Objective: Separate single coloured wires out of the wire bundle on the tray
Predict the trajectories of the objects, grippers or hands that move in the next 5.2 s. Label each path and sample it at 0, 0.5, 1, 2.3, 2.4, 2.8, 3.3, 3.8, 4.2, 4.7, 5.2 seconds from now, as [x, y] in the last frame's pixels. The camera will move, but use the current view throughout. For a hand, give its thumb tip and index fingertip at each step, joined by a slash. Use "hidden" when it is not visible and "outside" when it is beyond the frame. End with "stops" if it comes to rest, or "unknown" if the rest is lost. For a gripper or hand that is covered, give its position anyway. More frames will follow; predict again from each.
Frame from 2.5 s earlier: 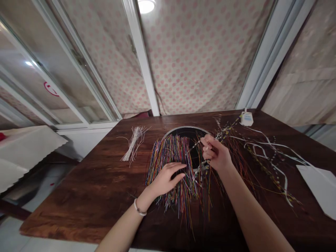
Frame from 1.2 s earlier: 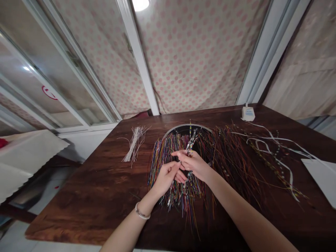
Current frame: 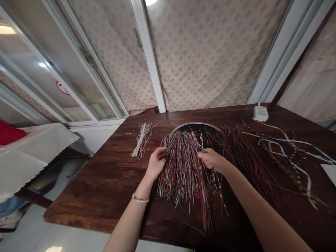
bunch of striped wires: [207, 162] [207, 162] [196, 160] [199, 157] [199, 157] [210, 138] [194, 151] [190, 149] [193, 149] [196, 137] [191, 145]
left hand: [164, 160]/[168, 150] [169, 159]/[168, 153] [165, 160]/[172, 153] [182, 164]/[186, 159] [181, 164]/[185, 158] [171, 160]/[174, 151] [168, 160]/[176, 157] [171, 160]/[174, 160] [170, 160]/[173, 161] [169, 155]/[171, 154] [170, 153]/[171, 149]
right hand: [197, 158]/[204, 157] [195, 154]/[195, 156] [184, 155]/[183, 152] [186, 150]/[189, 150] [185, 148]/[188, 151] [206, 124]/[207, 135] [181, 144]/[184, 145] [179, 146]/[183, 146] [182, 144]/[185, 145] [188, 129]/[189, 132] [181, 137]/[182, 147]

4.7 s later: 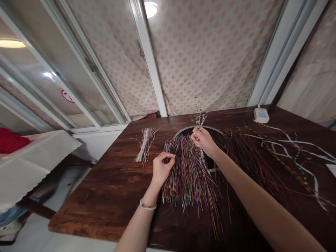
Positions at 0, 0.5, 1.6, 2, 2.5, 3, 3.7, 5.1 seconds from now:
bunch of striped wires: [200, 140] [195, 148] [193, 164] [198, 160] [210, 152] [215, 162] [206, 164] [199, 165]
left hand: [174, 159]/[176, 158] [175, 157]/[175, 153] [177, 159]/[179, 159] [172, 156]/[173, 154] [178, 164]/[175, 151] [177, 165]/[167, 159] [165, 166]/[166, 162] [177, 166]/[180, 159]
right hand: [192, 133]/[193, 136] [185, 141]/[187, 151] [181, 163]/[180, 164] [188, 152]/[187, 162] [202, 141]/[204, 149] [198, 153]/[209, 157] [198, 161]/[203, 164] [190, 164]/[195, 166]

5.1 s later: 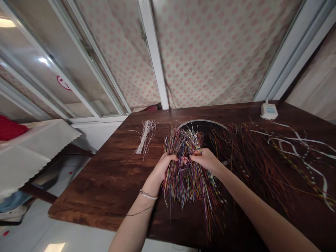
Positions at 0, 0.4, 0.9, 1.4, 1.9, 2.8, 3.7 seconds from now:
bunch of striped wires: [202, 160] [205, 154] [198, 152] [198, 155] [208, 149] [204, 154] [204, 151]
right hand: [192, 158]/[198, 161] [193, 151]/[192, 149] [186, 155]/[187, 153] [185, 156]/[183, 158] [198, 143]/[204, 147] [189, 151]/[188, 153] [189, 148]/[192, 151]

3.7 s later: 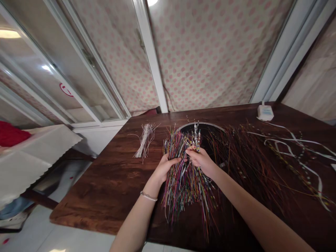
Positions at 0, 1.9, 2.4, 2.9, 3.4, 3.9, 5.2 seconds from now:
bunch of striped wires: [198, 154] [306, 145] [309, 149] [313, 152] [316, 156] [309, 151] [309, 151]
yellow and black striped wires: [296, 172] [296, 172] [305, 169] [315, 166] [326, 163] hidden hidden
left hand: [182, 160]/[182, 154] [180, 158]/[180, 154] [180, 157]/[180, 155] [180, 158]/[180, 154] [179, 158]/[180, 155] [177, 154]/[177, 154] [172, 156]/[168, 151]
right hand: [186, 151]/[189, 153] [291, 146]/[300, 140] unknown

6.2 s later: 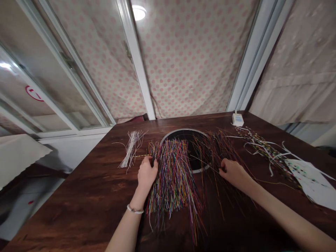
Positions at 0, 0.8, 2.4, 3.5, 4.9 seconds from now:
left hand: [156, 161]/[153, 159] [187, 160]/[186, 151] [207, 164]/[210, 159] [206, 162]/[208, 160] [227, 173]/[231, 171]
right hand: [222, 169]/[222, 168] [219, 160]/[217, 161] [270, 154]/[271, 152] [212, 168]/[212, 168] [268, 157]/[278, 158]

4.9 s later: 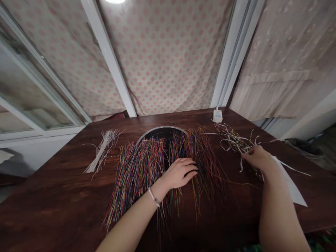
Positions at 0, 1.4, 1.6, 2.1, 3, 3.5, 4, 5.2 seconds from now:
loose red and orange wires: [198, 162] [198, 162] [198, 162] [198, 162] [199, 159] [199, 158] [193, 161] [182, 162]
left hand: [196, 173]/[201, 171] [192, 167]/[196, 169] [192, 167]/[195, 169] [192, 167]/[195, 169] [199, 179]/[206, 165] [199, 178]/[205, 169] [194, 167]/[192, 169] [182, 161]/[182, 156]
right hand: [240, 153]/[248, 154] [205, 163]/[200, 165] [203, 161]/[198, 163] [199, 161]/[196, 163] [231, 138]/[232, 135] [211, 155]/[211, 156] [215, 151]/[213, 146] [194, 160]/[190, 162]

